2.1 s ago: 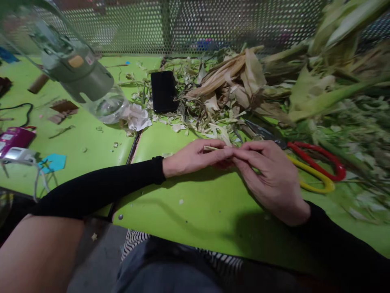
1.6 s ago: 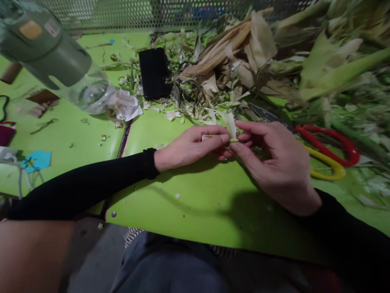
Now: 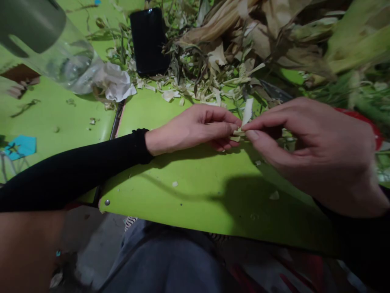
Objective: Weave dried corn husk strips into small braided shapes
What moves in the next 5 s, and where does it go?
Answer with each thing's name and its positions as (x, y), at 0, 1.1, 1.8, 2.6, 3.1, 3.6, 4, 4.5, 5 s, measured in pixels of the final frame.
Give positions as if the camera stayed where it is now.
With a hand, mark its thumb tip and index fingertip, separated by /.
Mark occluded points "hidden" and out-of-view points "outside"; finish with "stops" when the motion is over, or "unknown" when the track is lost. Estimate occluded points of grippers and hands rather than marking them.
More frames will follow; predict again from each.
woven corn husk strips: (240, 133) (239, 130) (242, 126) (252, 103) (254, 103) (240, 114) (247, 125) (252, 118) (255, 143)
left hand: (241, 127)/(243, 133) (248, 133)/(244, 131) (252, 130)/(242, 129) (254, 105)/(252, 98) (260, 112)/(260, 99) (262, 116)/(250, 110) (273, 130)/(247, 128) (260, 91)/(241, 123) (291, 159)/(239, 159)
right hand: (248, 127)/(239, 133) (245, 133)/(236, 134) (251, 130)/(238, 129) (235, 118)/(228, 134) (225, 134)/(234, 144) (261, 105)/(259, 130) (254, 109)/(250, 116) (273, 101)/(273, 117) (252, 114)/(255, 127)

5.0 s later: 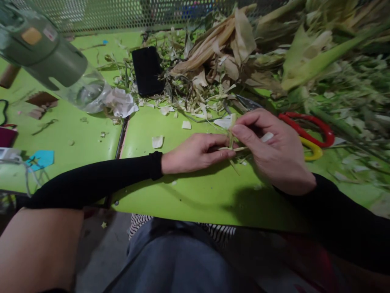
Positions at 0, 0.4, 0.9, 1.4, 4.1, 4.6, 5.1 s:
woven corn husk strips: (232, 144) (226, 126) (221, 126) (220, 117) (219, 124) (222, 122) (220, 117)
left hand: (253, 154)/(223, 158) (227, 119)/(226, 123) (231, 121)/(221, 125) (222, 120)/(226, 117) (222, 125)/(222, 120) (226, 126)/(221, 120) (223, 123)/(222, 117)

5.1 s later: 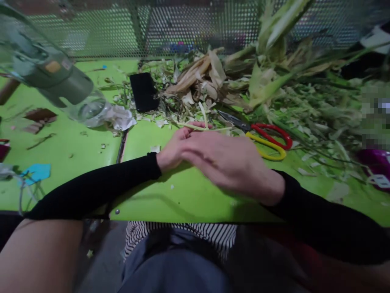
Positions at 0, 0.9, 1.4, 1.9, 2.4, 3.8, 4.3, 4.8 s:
woven corn husk strips: (207, 128) (207, 138) (212, 141) (214, 140) (207, 126) (208, 129) (213, 123) (202, 118)
left hand: (209, 133)/(208, 128) (216, 136)/(210, 141) (213, 142)/(215, 144) (221, 146)/(217, 151) (206, 125)/(210, 124) (210, 128)/(208, 131) (205, 121)/(212, 125) (200, 118)/(205, 114)

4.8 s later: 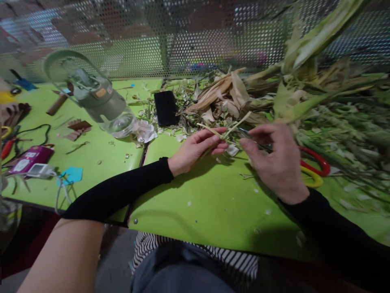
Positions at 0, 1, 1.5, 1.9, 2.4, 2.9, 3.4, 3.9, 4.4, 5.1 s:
woven corn husk strips: (222, 137) (220, 139) (224, 142) (226, 143) (223, 150) (229, 134) (229, 144) (226, 136) (231, 120) (218, 114)
left hand: (220, 138)/(225, 134) (221, 138)/(225, 136) (221, 143)/(230, 139) (228, 144)/(231, 142) (232, 152)/(222, 152) (230, 138)/(228, 134) (225, 147)/(224, 152) (230, 138)/(227, 140) (241, 120)/(231, 121) (220, 119)/(225, 115)
right hand: (237, 138)/(245, 138) (224, 146)/(234, 162) (231, 141)/(235, 150) (227, 144)/(230, 153) (225, 151)/(239, 166) (225, 145)/(229, 155) (227, 153)/(236, 166) (227, 148)/(234, 162) (235, 117)/(231, 121) (233, 112)/(230, 128)

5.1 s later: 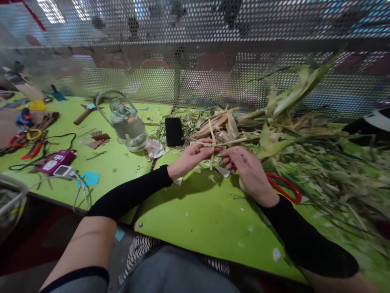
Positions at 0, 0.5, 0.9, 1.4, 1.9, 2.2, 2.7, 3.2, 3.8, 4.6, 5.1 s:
woven corn husk strips: (214, 146) (214, 150) (216, 150) (213, 147) (208, 149) (211, 151) (215, 155) (217, 158) (213, 155) (218, 155) (222, 157)
left hand: (216, 149)/(219, 146) (217, 151)/(217, 148) (217, 155)/(219, 148) (211, 148)/(214, 147) (213, 149)/(211, 148) (217, 152)/(214, 150) (220, 156)/(217, 154) unknown
right hand: (224, 148)/(223, 156) (212, 163)/(217, 170) (215, 163)/(221, 172) (224, 153)/(226, 151) (219, 157)/(215, 154) (217, 163)/(205, 163) (216, 161)/(213, 161) (218, 154)/(220, 156) (217, 162)/(212, 160) (220, 154)/(223, 156) (221, 153)/(227, 148)

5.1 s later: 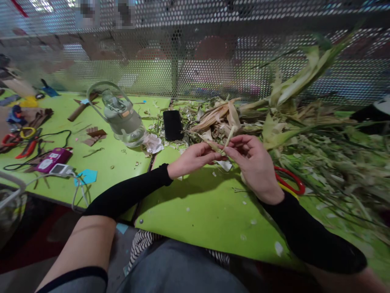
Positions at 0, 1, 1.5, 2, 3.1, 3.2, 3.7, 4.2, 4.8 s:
woven corn husk strips: (224, 150) (220, 152) (222, 155) (222, 154) (222, 153) (221, 153) (217, 148) stops
left hand: (223, 154)/(224, 150) (220, 152)/(220, 160) (223, 157)/(221, 161) (224, 160)/(223, 163) (226, 157)/(222, 155) (225, 155)/(221, 154) (221, 150)/(217, 150) stops
right hand: (222, 146)/(229, 141) (221, 150)/(218, 142) (227, 145)/(228, 145) (221, 149)/(221, 142) (226, 147)/(224, 145) (227, 146)/(226, 141) (220, 152)/(217, 152) stops

